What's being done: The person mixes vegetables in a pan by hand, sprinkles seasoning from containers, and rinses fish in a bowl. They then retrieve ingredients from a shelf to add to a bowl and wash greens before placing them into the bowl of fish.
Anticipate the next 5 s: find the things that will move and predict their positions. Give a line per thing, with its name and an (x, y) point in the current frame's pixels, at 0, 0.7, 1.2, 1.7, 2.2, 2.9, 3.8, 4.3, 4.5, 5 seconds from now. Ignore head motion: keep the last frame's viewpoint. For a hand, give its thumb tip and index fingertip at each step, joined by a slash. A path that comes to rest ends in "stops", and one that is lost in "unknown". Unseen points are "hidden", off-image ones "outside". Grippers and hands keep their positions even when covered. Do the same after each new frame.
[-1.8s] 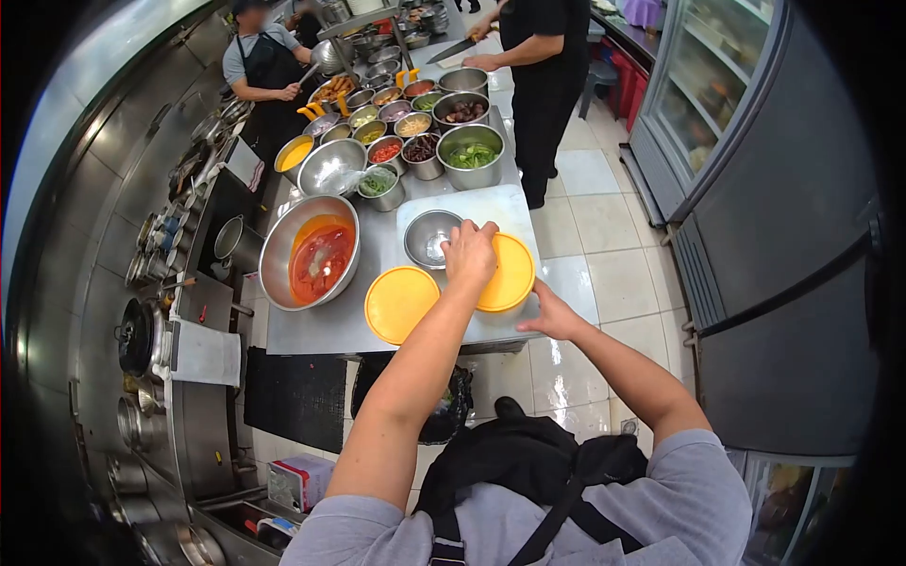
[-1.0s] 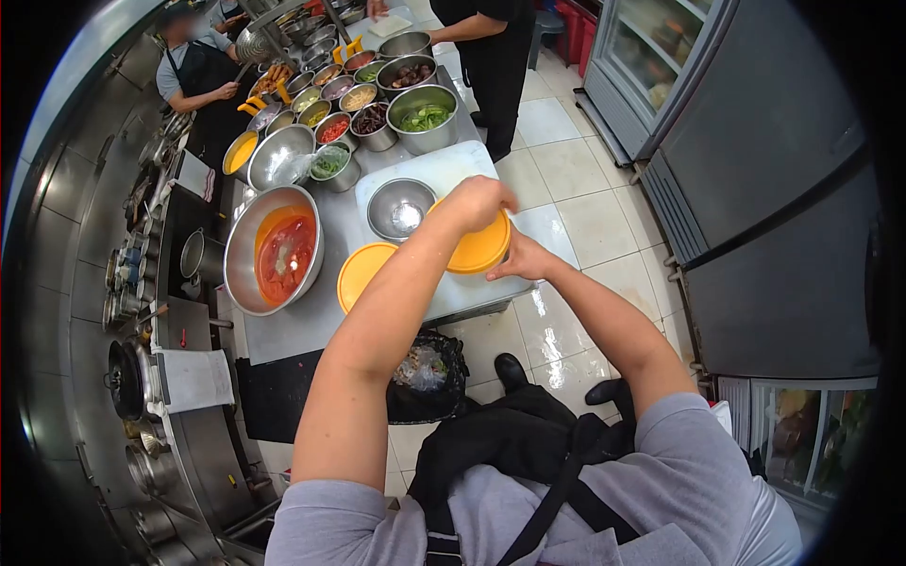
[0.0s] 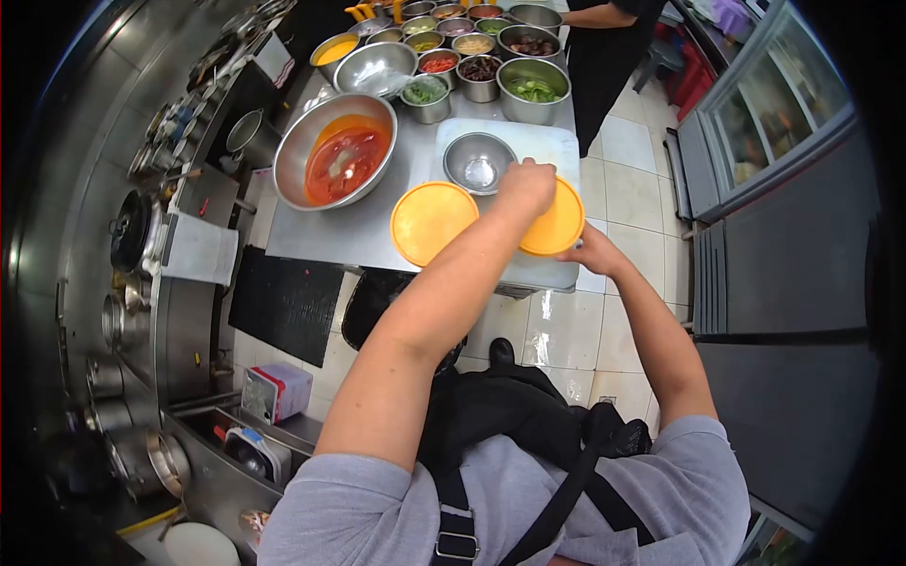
plastic tub of pale powder with yellow lid: (548, 222) (457, 345) (346, 249) (361, 223) stops
translucent plastic tub of dark seasoning: (435, 226) (435, 226) (430, 240) (491, 239) (490, 273) (468, 247) (435, 280) (320, 487) (296, 555) (331, 565)
round orange plastic lid: (435, 224) (435, 224) (437, 224) (496, 234) (493, 279) (498, 294) (539, 202) stops
left hand: (546, 183)/(550, 172) (416, 354)/(409, 336) (311, 273)/(306, 260) (381, 281)/(381, 273) (459, 212)/(470, 213) (422, 197)/(448, 202) (393, 295)/(384, 271) (309, 504)/(293, 494) outside outside
right hand: (556, 261)/(556, 215) (469, 312)/(465, 316) (397, 211)/(386, 188) (477, 211)/(479, 186) (477, 237)/(465, 215) (518, 257)/(493, 231) (437, 297)/(437, 293) (335, 483)/(334, 484) (272, 565)/(271, 565) outside

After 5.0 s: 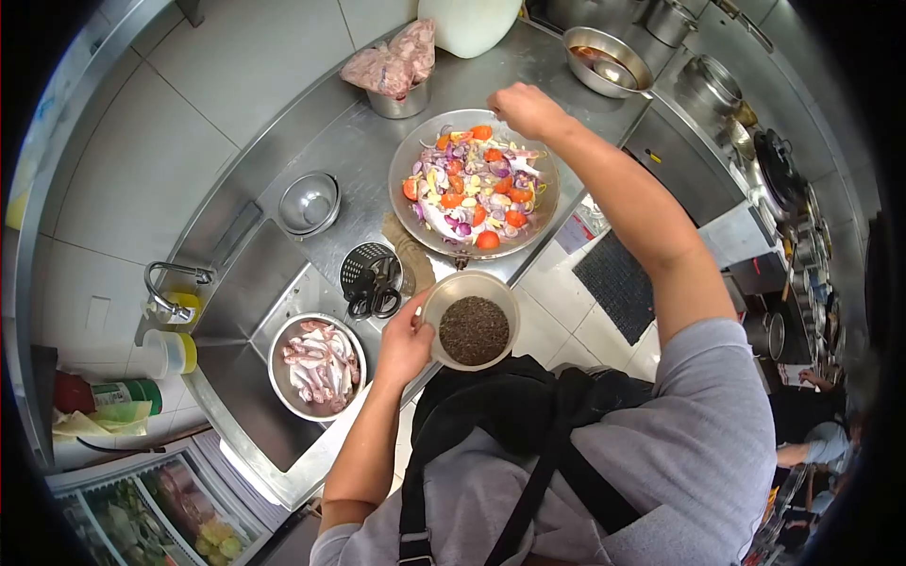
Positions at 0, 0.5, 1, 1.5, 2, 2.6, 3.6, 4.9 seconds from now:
translucent plastic tub of dark seasoning: (471, 321) (464, 332) (494, 308) (487, 340) (497, 390) (616, 556) (629, 565) (629, 565)
left hand: (425, 325)/(429, 291) (428, 343)/(420, 307) (454, 311)/(451, 277) (448, 339)/(458, 304) (475, 393)/(494, 367) (618, 559)/(636, 552) outside (525, 325)/(532, 309)
right hand: (509, 113)/(505, 112) (466, 120)/(459, 121) (517, 106)/(507, 105) (495, 94)/(480, 84) (539, 312)/(530, 273) outside outside (575, 290)/(572, 282)

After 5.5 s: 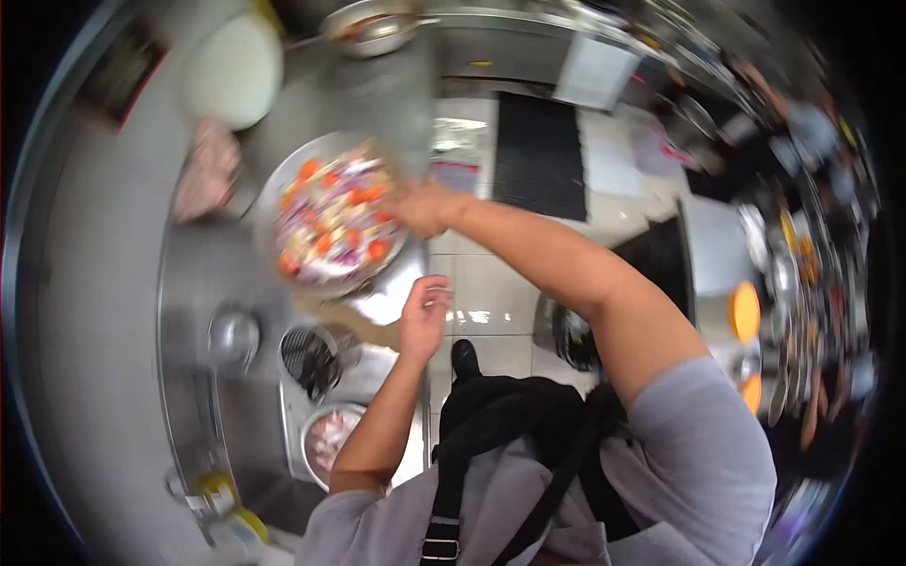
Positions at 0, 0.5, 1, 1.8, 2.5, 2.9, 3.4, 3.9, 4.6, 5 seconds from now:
translucent plastic tub of dark seasoning: (739, 392) (739, 392) (740, 402) (737, 403) (735, 407) (734, 409) (739, 411) (739, 411) (667, 378) (452, 523)
round orange plastic lid: (752, 393) (752, 393) (749, 405) (746, 406) (744, 410) (742, 411) (746, 413) (745, 413) (686, 383) outside
left hand: (450, 293)/(449, 277) (708, 350)/(713, 345) (755, 386)/(768, 379) (764, 387)/(766, 391) (760, 396)/(760, 400) (762, 394)/(765, 392) (759, 385)/(757, 385) (724, 420)/(744, 396) (664, 428)/(663, 404) outside
right hand: (433, 225)/(392, 205) (698, 426)/(704, 425) (731, 424)/(753, 406) (730, 431)/(752, 398) (725, 432)/(746, 403) (726, 433)/(745, 408) (731, 436)/(748, 403) (726, 435)/(747, 411) (745, 387)/(745, 362) (682, 386)/(675, 364)

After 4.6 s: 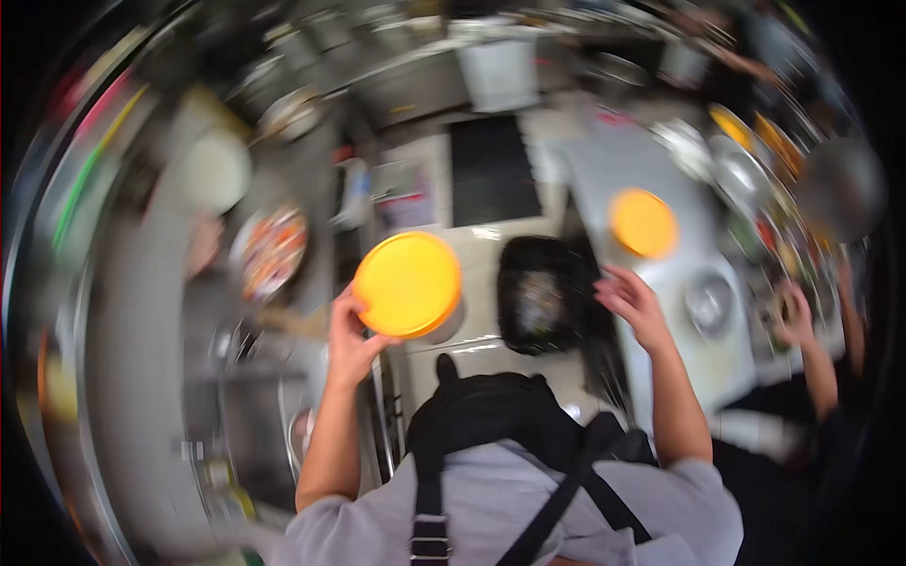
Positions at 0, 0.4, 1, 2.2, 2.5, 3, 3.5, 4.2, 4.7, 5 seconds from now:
translucent plastic tub of dark seasoning: (415, 290) (206, 345) (45, 302) (56, 302) (58, 302) (60, 297) (60, 297) (60, 297) hidden hidden
round orange plastic lid: (408, 284) (176, 345) (23, 301) (42, 296) (46, 295) (47, 294) (47, 294) (47, 294) hidden hidden
perforated steel utensil holder with scissors: (259, 344) (259, 344) (259, 344) (259, 344) (259, 344) (259, 344) (259, 344) (73, 302) (58, 293) (61, 286)
left hand: (404, 336)/(366, 302) (199, 385)/(165, 383) unknown
right hand: (611, 295)/(607, 264) (510, 314)/(500, 293) (370, 311)/(362, 294) (606, 277)/(616, 266) (627, 263)/(653, 245) (627, 242)/(654, 244) (639, 242)/(657, 237) (637, 241)/(656, 236) (633, 240)/(656, 238) (626, 237)/(652, 240)

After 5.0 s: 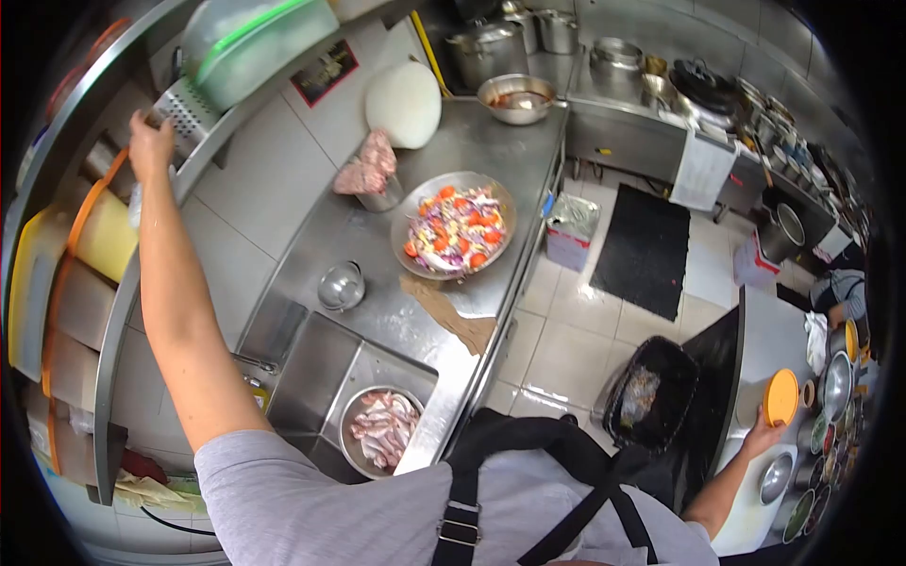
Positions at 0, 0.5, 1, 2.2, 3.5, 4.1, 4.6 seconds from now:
plastic tub of pale powder with yellow lid: (770, 399) (768, 411) (770, 339) (130, 184) hidden hidden hidden
crumpled clear plastic bag: (137, 205) (137, 205) hidden (87, 306) (633, 415) hidden hidden
left hand: (167, 113)/(139, 108) (361, 225)/(357, 198) (202, 148)/(194, 129) (98, 316)/(83, 310) (383, 382)/(376, 365) (286, 384)/(275, 364) (321, 405)/(321, 400)
right hand: (765, 404)/(778, 415) (768, 419)/(775, 428) (777, 369)/(800, 357) (103, 180)/(113, 136) (633, 436)/(633, 425) (453, 367)/(443, 362) (284, 394)/(286, 393)

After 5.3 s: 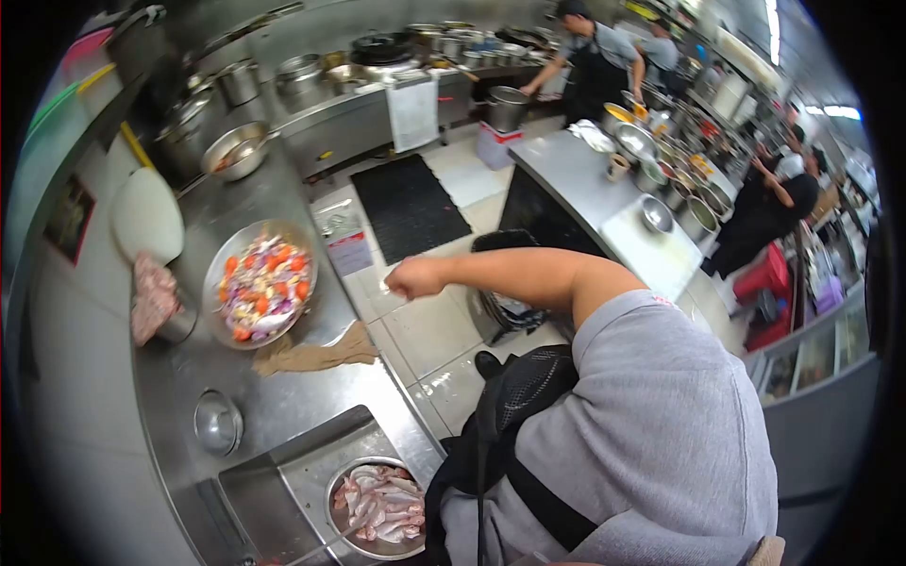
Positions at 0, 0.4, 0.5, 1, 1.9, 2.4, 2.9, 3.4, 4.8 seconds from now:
left hand: (259, 565)/(259, 562) (318, 525)/(305, 530) (335, 478)/(317, 479) (361, 296)/(355, 283) (350, 207)/(345, 206) (441, 189)/(441, 173) (605, 237)/(601, 218) (612, 253)/(608, 226) (578, 323)/(572, 301)
right hand: (394, 310)/(386, 306) (596, 294)/(590, 294) (615, 285)/(610, 285) (615, 303)/(612, 299) (557, 210)/(560, 210) (606, 387)/(616, 377) (677, 388)/(682, 381) (676, 346)/(674, 342) (647, 274)/(645, 265)

